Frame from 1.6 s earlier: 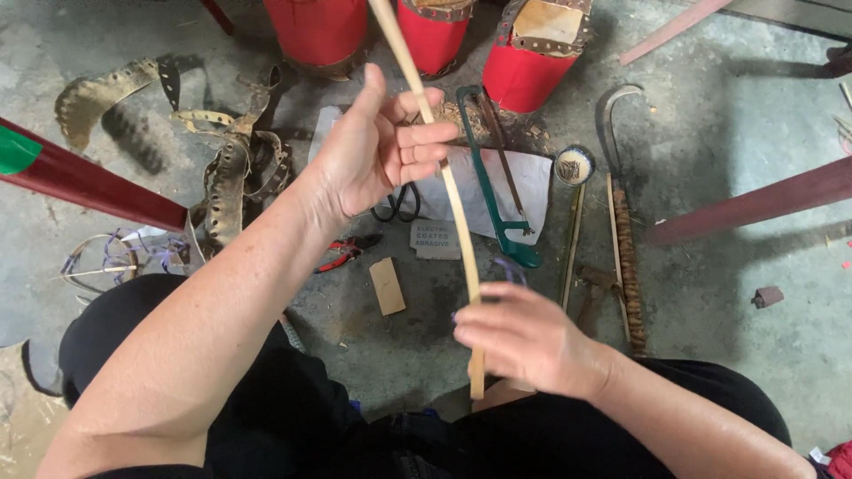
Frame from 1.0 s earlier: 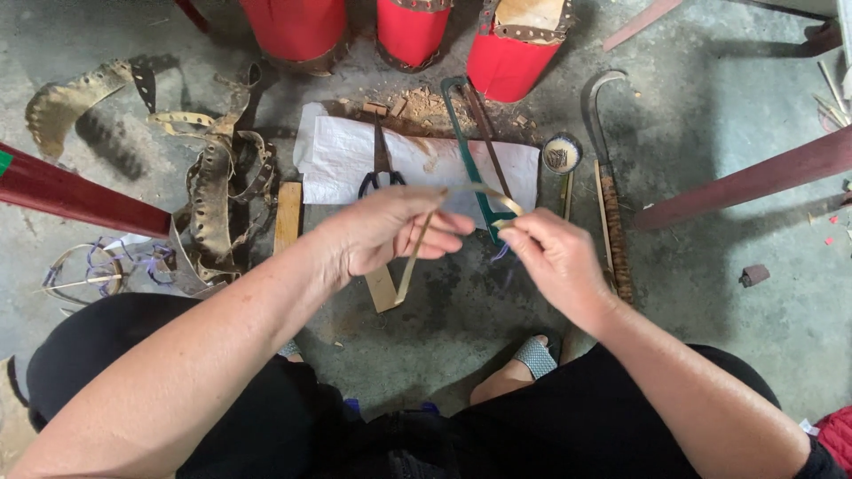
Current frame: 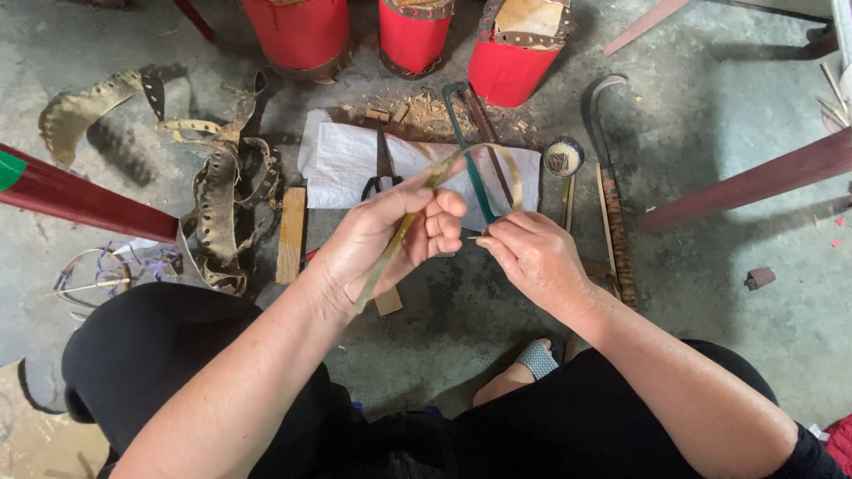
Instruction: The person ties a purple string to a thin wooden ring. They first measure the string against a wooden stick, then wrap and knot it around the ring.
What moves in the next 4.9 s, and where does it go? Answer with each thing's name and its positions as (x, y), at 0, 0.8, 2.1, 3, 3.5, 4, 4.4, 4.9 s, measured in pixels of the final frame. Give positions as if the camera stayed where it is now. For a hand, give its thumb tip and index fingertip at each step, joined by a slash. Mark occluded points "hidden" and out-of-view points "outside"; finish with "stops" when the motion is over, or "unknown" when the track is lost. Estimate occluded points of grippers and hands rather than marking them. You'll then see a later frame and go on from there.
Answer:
thin bamboo strip: (450, 162) (446, 170) (434, 196) (467, 173) (472, 164) (487, 238) (490, 244) (458, 282)
purple string: (500, 266) (484, 271) (458, 284) (473, 276) (509, 265) (546, 254) (552, 267) hidden
left hand: (430, 191)/(464, 173) (434, 199)/(457, 169) (439, 184)/(449, 163) (461, 208)/(488, 202) (450, 211)/(471, 214) (425, 244)/(435, 269) (426, 255)/(437, 278) (445, 288)/(457, 247)
right hand: (478, 238)/(489, 239) (481, 233)/(485, 255) (460, 245)/(445, 262) (471, 233)/(470, 259) (456, 240)/(458, 215) (533, 210)/(520, 169) (539, 221)/(510, 192) (489, 274)/(460, 251)

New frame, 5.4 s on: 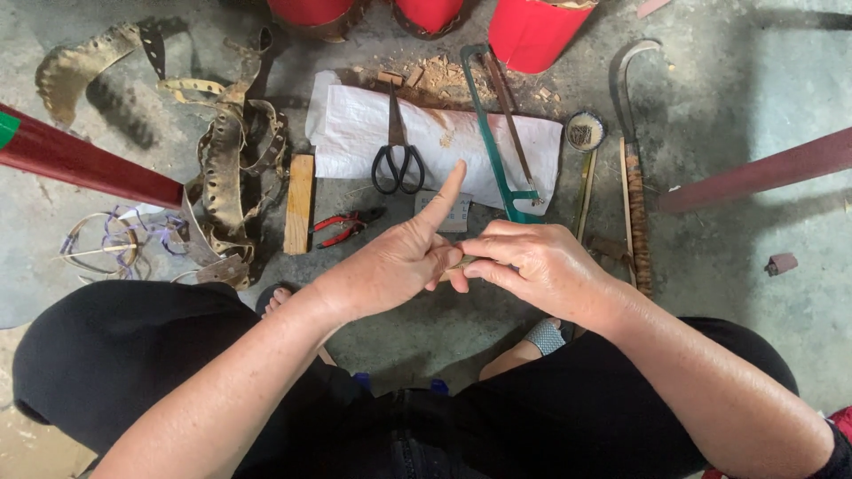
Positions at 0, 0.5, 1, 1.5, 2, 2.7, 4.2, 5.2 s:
thin bamboo strip: (461, 263) (459, 274) (460, 221) (474, 192) (461, 190) (469, 217) (494, 229) (477, 230)
purple string: hidden hidden (495, 277) hidden hidden (553, 272) (508, 229) (493, 218)
left hand: (456, 255)/(463, 169) (457, 251)/(473, 175) (459, 268)/(489, 189) (463, 269)/(459, 243) (455, 257)/(452, 250) (467, 282)/(467, 279) (449, 228)/(470, 237) (442, 221)/(471, 225)
right hand: (475, 269)/(455, 249) (478, 266)/(464, 253) (478, 264)/(483, 266) (484, 237)/(493, 256) (512, 228)/(512, 220) (536, 207)/(524, 222) (511, 203)/(506, 190) (517, 213)/(512, 203)

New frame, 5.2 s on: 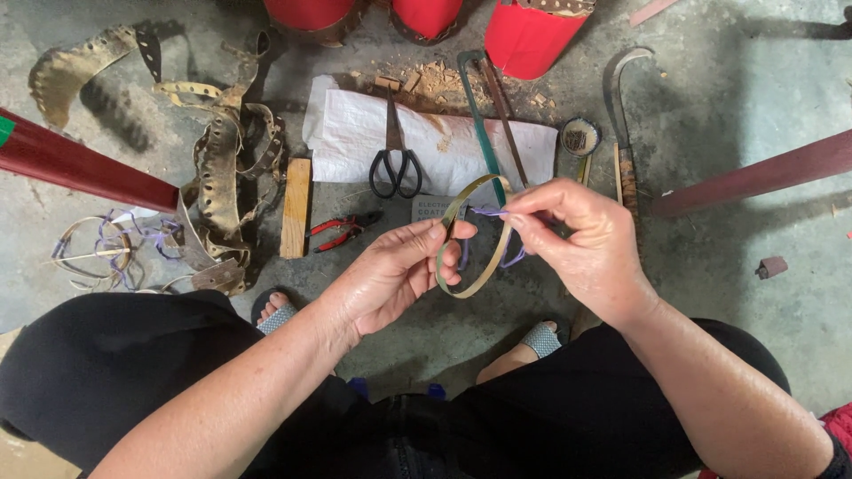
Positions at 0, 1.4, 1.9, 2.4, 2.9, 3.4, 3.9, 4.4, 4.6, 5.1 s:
thin bamboo strip: (474, 236) (475, 245) (475, 221) (467, 206) (457, 201) (451, 182) (457, 189) (458, 207) stops
purple string: (490, 224) (466, 245) (464, 221) (469, 248) (470, 249) (471, 243) (486, 253) (494, 272) (493, 270) (492, 265)
left hand: (440, 226)/(468, 231) (454, 237)/(474, 244) (457, 242)/(474, 252) (453, 238)/(458, 266) (453, 240)/(457, 264) (425, 214)/(447, 228) (429, 219)/(446, 243) (448, 234)/(453, 262) (446, 234)/(450, 262) (441, 231)/(445, 262)
right hand: (514, 218)/(509, 209) (471, 235)/(469, 235) (478, 230)/(479, 237) (476, 248)/(485, 249) (481, 246)/(481, 251) (487, 250)/(473, 254) (506, 262)/(485, 257) (497, 254)/(482, 265) (497, 258)/(485, 277) (497, 259)/(488, 281)

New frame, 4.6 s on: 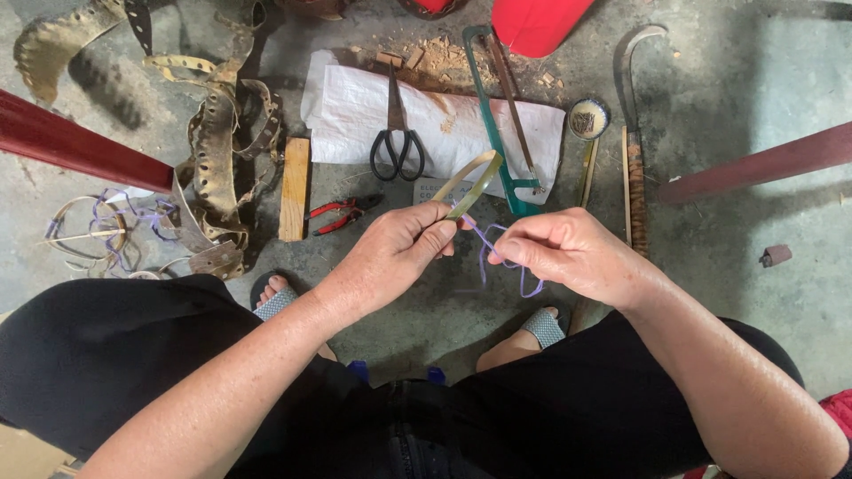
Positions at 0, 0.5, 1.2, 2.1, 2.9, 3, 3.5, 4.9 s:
thin bamboo strip: (465, 188) (465, 184) (476, 205) (476, 168) (478, 167) (477, 168) (473, 166) (494, 236)
purple string: (501, 255) (500, 251) (486, 257) (466, 233) (469, 227) (471, 230) (473, 241) (493, 266)
left hand: (453, 217)/(456, 247) (449, 214)/(451, 247) (463, 238)/(471, 262) (470, 243)/(455, 227) (461, 233)/(455, 235) (460, 234)/(454, 235) (465, 231)/(461, 223) (484, 278)/(476, 281)
right hand: (505, 243)/(492, 263) (506, 244)/(496, 267) (482, 234)/(483, 197) (485, 232)/(480, 241) (486, 231)/(481, 232) (486, 230)/(480, 231) (481, 231)/(474, 231) (503, 229)/(512, 240)

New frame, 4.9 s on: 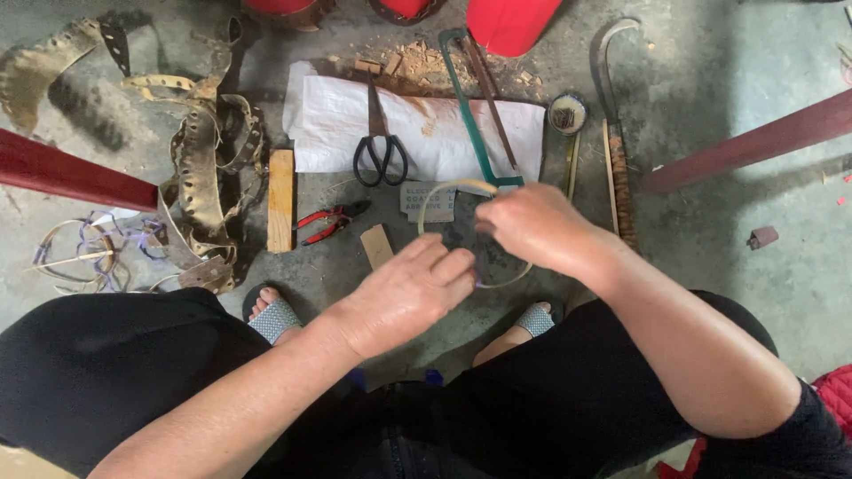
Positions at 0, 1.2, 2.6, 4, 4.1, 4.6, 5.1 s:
thin bamboo strip: (475, 233) (432, 184) (455, 181) (433, 224) (445, 213) (443, 191) (462, 244)
purple string: (479, 263) (456, 218) (440, 199) (466, 245) (449, 222) (436, 199) (454, 247)
left hand: (469, 275)/(461, 278) (432, 211)/(438, 218) (420, 194)/(440, 185) (450, 246)/(460, 236) (440, 226)/(447, 222) (419, 188)/(434, 180) (457, 235)/(467, 243)
right hand: (487, 226)/(497, 236) (470, 240)/(484, 248) (443, 231)/(435, 233) (457, 210)/(451, 204) (468, 176)/(462, 154) (447, 231)/(436, 217) (459, 208)/(452, 210)

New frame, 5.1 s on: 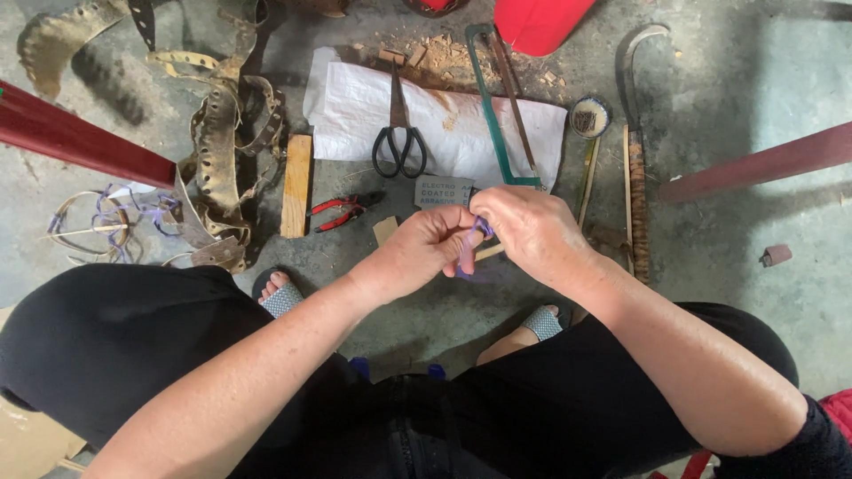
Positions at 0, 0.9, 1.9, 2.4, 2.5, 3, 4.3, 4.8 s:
thin bamboo strip: (482, 242) (477, 248) (489, 240) (461, 188) (463, 187) (465, 188) (459, 184) (451, 190)
purple string: (474, 245) (491, 270) (503, 280) (456, 224) (456, 222) (480, 228) (449, 184) (462, 236)
left hand: (479, 233)/(487, 242) (464, 248)/(473, 278) (482, 291)/(479, 290) (434, 178)/(454, 190) (435, 176)/(453, 188) (461, 239)/(455, 247) (425, 181)/(444, 184) (451, 212)/(454, 208)
right hand: (482, 206)/(474, 208) (475, 223)/(468, 222) (489, 216)/(494, 218) (471, 222)/(458, 188) (466, 235)/(452, 214) (497, 221)/(489, 221) (471, 207)/(470, 186) (468, 243)/(473, 242)

